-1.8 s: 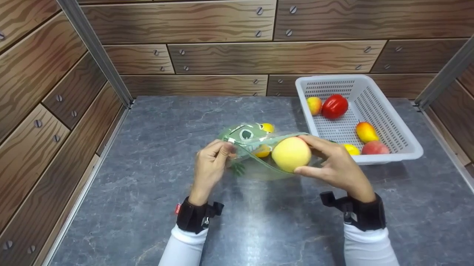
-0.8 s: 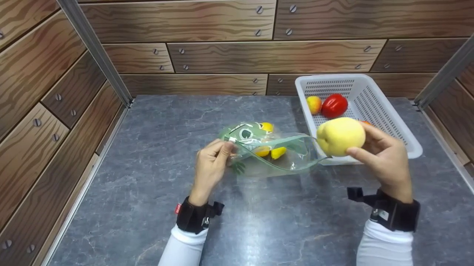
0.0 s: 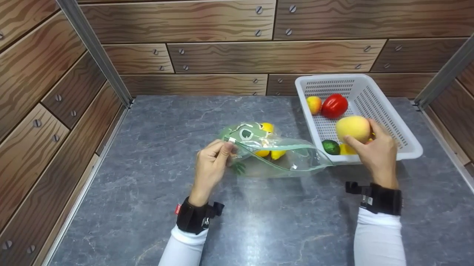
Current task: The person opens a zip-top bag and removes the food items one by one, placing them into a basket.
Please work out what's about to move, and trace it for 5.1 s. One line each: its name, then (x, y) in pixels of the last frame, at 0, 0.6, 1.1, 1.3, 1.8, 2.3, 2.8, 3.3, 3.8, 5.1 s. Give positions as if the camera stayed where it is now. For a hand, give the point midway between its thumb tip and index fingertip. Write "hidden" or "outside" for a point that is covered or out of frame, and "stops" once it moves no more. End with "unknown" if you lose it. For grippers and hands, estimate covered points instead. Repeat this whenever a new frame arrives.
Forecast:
clear zip-top bag with green print: (273, 151) (272, 151) (272, 152) (272, 152) (272, 152) (272, 152) (270, 151) (264, 148) (261, 147) (261, 145)
large yellow-pink peach: (353, 130) (352, 130) (350, 129) (342, 121) stops
yellow lemon: (278, 153) (278, 153) (278, 153) (278, 153) (278, 153) (278, 153) (278, 153) (278, 153) (277, 143) (274, 155)
left hand: (242, 150) (242, 149) (242, 150) (242, 150) (242, 150) (243, 150) (245, 151) (250, 156) (254, 158) (255, 158)
right hand: (359, 132) (356, 133) (361, 135) (360, 134) (355, 126) (329, 143) (293, 164) (283, 162) (284, 158) (279, 161)

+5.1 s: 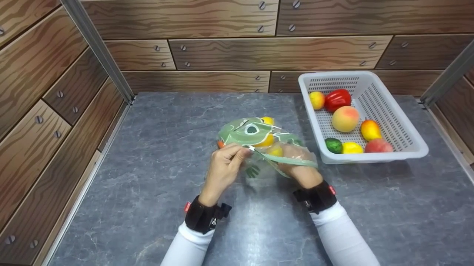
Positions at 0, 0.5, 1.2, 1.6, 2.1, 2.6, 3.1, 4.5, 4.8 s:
clear zip-top bag with green print: (262, 143) (262, 143) (263, 142) (264, 142) (266, 142) (266, 142) (268, 142) (273, 145) (273, 144)
yellow lemon: (276, 153) (275, 154) (283, 150) (287, 154) (294, 155) (296, 155) (302, 155) (352, 127) (347, 131)
left hand: (257, 157) (256, 156) (249, 150) stops
right hand: (281, 159) (282, 158) (290, 152) (296, 153) (305, 162) (308, 162) (309, 159) (358, 132) (356, 135)

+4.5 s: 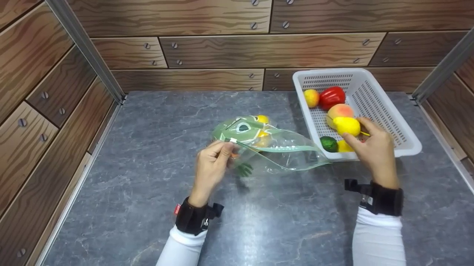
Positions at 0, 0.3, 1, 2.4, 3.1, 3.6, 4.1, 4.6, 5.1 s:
yellow lemon: (347, 126) (343, 130) (325, 127) stops
carrot with green leaves: (236, 159) (236, 159) (236, 159) (236, 159) (236, 159) (236, 159) (248, 168) (247, 163) (256, 164)
left hand: (243, 149) (243, 149) (244, 149) (245, 150) (249, 153) (250, 156) (251, 155) (247, 153) (246, 151)
right hand: (353, 131) (351, 133) (350, 135) (297, 160) (271, 167) (260, 170) (262, 169) (271, 157) (279, 152)

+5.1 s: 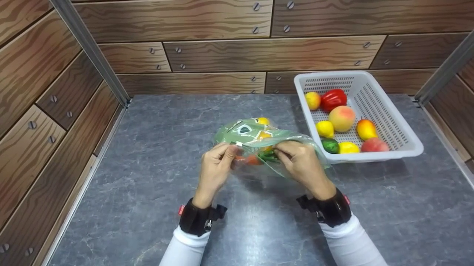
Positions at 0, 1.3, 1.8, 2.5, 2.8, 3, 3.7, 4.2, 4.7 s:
carrot with green leaves: (252, 159) (282, 150) (293, 149) (315, 144) (322, 141) (330, 136) (345, 123) (347, 123) (338, 130)
right hand: (280, 154) (321, 142) (338, 140) (365, 134) (374, 133) (381, 132) (393, 126) (384, 125) (369, 128)

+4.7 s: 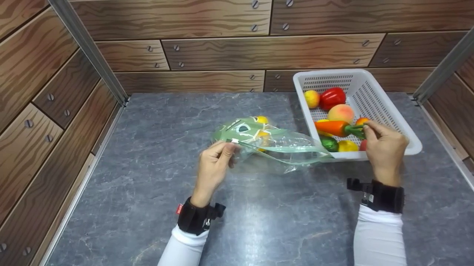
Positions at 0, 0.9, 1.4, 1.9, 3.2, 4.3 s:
clear zip-top bag with green print: (270, 145) (269, 145) (270, 144) (268, 145) (262, 139) (258, 140)
carrot with green leaves: (337, 129) (326, 131) stops
right hand: (368, 127) (355, 131) (333, 133) (308, 155) (275, 155) (260, 147)

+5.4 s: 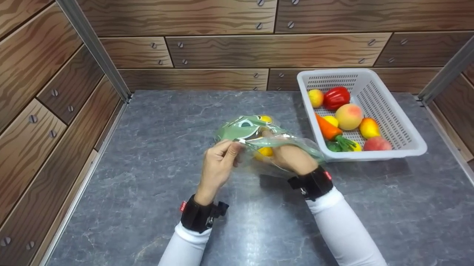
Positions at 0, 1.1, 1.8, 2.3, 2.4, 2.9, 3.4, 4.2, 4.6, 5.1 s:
clear zip-top bag with green print: (265, 141) (265, 143) (263, 144) (265, 145) (267, 145) (269, 145) (275, 147) stops
large yellow-orange citrus fruit: (265, 149) (280, 155) (285, 156) (297, 155) (301, 155) (320, 148) (344, 139) (358, 120) (363, 119) (367, 123)
left hand: (250, 150) (247, 150) (249, 153) (246, 150) (245, 149) (241, 147) stops
right hand: (267, 147) (286, 160) (294, 157) (307, 156) (312, 155) (332, 148) (357, 141) (367, 124) (370, 122) (372, 123)

